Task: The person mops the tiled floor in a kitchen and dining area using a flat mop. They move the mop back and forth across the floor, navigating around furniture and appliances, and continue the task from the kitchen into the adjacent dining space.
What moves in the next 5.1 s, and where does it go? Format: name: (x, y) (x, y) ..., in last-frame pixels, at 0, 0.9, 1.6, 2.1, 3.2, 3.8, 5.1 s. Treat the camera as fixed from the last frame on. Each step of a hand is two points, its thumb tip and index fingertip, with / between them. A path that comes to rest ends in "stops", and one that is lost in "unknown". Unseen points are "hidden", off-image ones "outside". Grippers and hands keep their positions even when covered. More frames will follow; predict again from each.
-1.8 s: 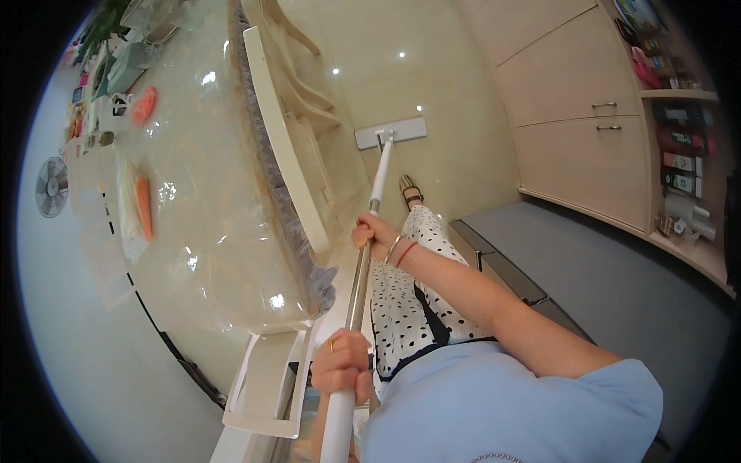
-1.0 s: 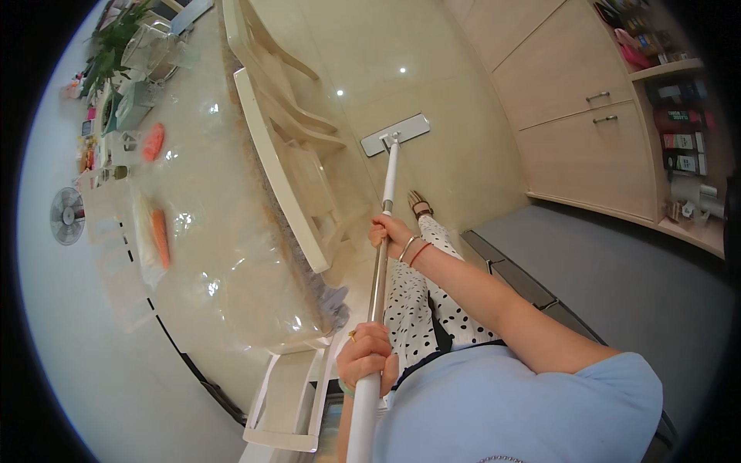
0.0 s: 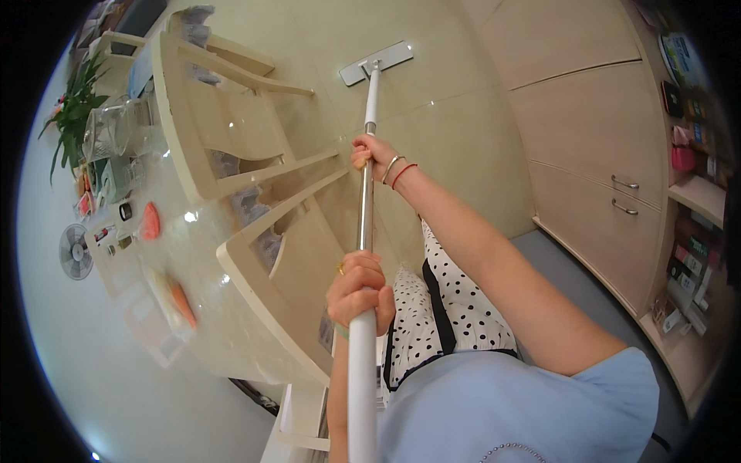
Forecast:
white flat mop with long handle: (367, 185) (339, 138) outside (280, 12) outside outside outside
left hand: (394, 284)/(380, 301) (337, 221)/(323, 246) outside outside/(202, 18) outside/(177, 8) outside outside
right hand: (354, 143)/(364, 147) (335, 123)/(344, 123) outside (297, 36)/(302, 36) (289, 23)/(289, 26) (303, 12)/(303, 14) (328, 26)/(339, 32)

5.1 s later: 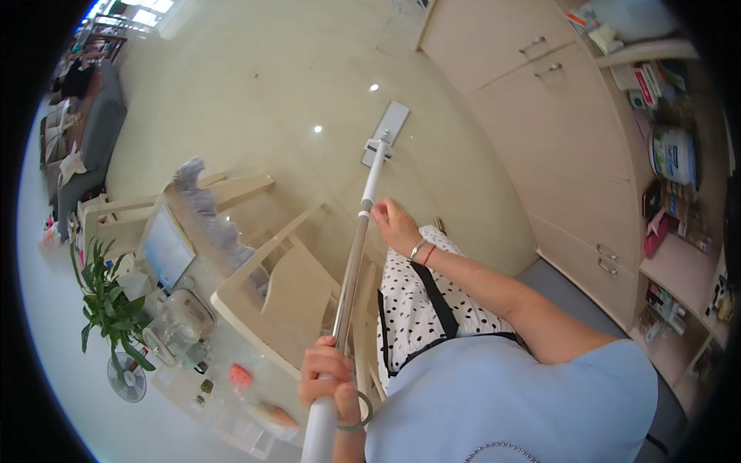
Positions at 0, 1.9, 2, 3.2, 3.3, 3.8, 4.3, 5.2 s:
white flat mop with long handle: (358, 245) (491, 252) (489, 249) (331, 182) (325, 180) (363, 222) (376, 162) (390, 23)
left hand: (352, 382)/(343, 384) (513, 315)/(505, 323) (509, 315)/(500, 322) (375, 274)/(362, 294) (365, 276)/(352, 294) (357, 345)/(335, 357) (393, 275)/(370, 291) (405, 48)/(386, 40)
right hand: (361, 220)/(371, 220) (470, 234)/(470, 235) (467, 231)/(467, 233) (316, 173)/(317, 171) (312, 171)/(315, 170) (359, 205)/(369, 206) (370, 150)/(375, 154) (383, 30)/(388, 33)

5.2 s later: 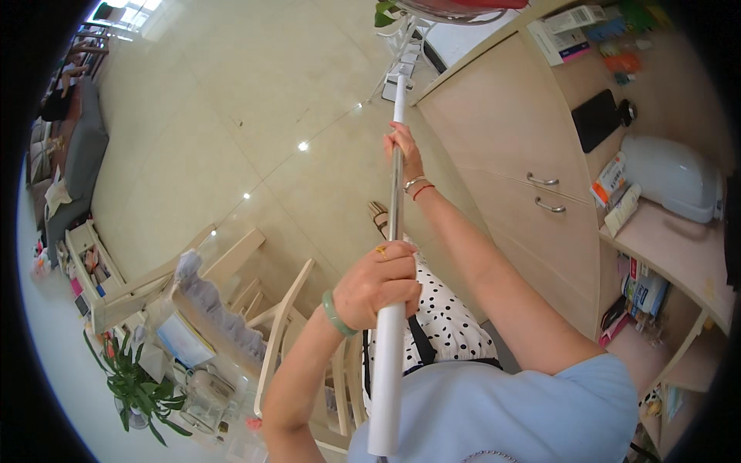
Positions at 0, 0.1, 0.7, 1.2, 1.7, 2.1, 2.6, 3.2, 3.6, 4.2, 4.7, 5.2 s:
white flat mop with long handle: (397, 174) (399, 171) (370, 245) (342, 328) (330, 295) (303, 272) (302, 186) (296, 262) (319, 302) (287, 309) (288, 243) (324, 360)
left hand: (416, 291)/(401, 301) (420, 282)/(404, 294) (381, 356)/(367, 372) (355, 429)/(343, 439) (342, 418)/(331, 431) (314, 411)/(296, 424) (315, 286)/(301, 305) (315, 372)/(310, 385) (334, 429)/(317, 437) (246, 430)/(261, 436) (285, 354)/(291, 370) (341, 460)/outside
right hand: (385, 139)/(389, 143) (385, 136)/(390, 140) (362, 202)/(367, 202) (336, 284)/(338, 285) (329, 258)/(333, 259) (309, 237)/(314, 240) (309, 152)/(313, 154) (300, 229)/(301, 227) (318, 267)/(327, 264) (303, 270)/(306, 272) (296, 205)/(300, 205) (329, 327)/(329, 319)

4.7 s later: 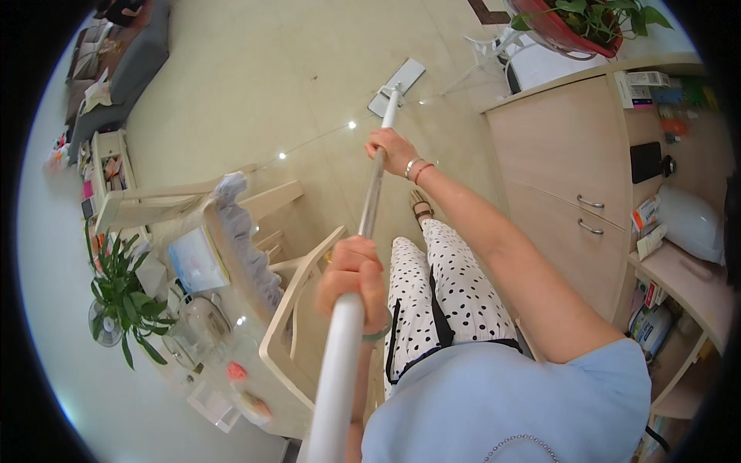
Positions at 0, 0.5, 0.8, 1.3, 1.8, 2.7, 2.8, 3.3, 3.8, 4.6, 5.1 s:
white flat mop with long handle: (376, 176) (360, 311) (341, 337) (344, 278) (344, 186) (339, 192) (337, 171) (355, 277) (369, 187) (300, 322) (292, 291)
left hand: (374, 267)/(372, 288) (354, 423)/(343, 430) (323, 453)/(321, 443) (335, 398)/(338, 397) (347, 286)/(335, 301) (321, 304)/(317, 310) (331, 274)/(322, 284) (343, 407)/(339, 409) (391, 288)/(377, 296) (333, 412)/(324, 421) (302, 377)/(288, 385)
right hand: (374, 155)/(378, 156) (361, 285)/(365, 278) (348, 304)/(351, 304) (354, 247)/(354, 249) (348, 160)/(354, 158) (351, 170)/(352, 171) (350, 153)/(353, 153) (358, 257)/(362, 254) (371, 158)/(376, 155) (310, 303)/(312, 295) (315, 285)/(313, 282)

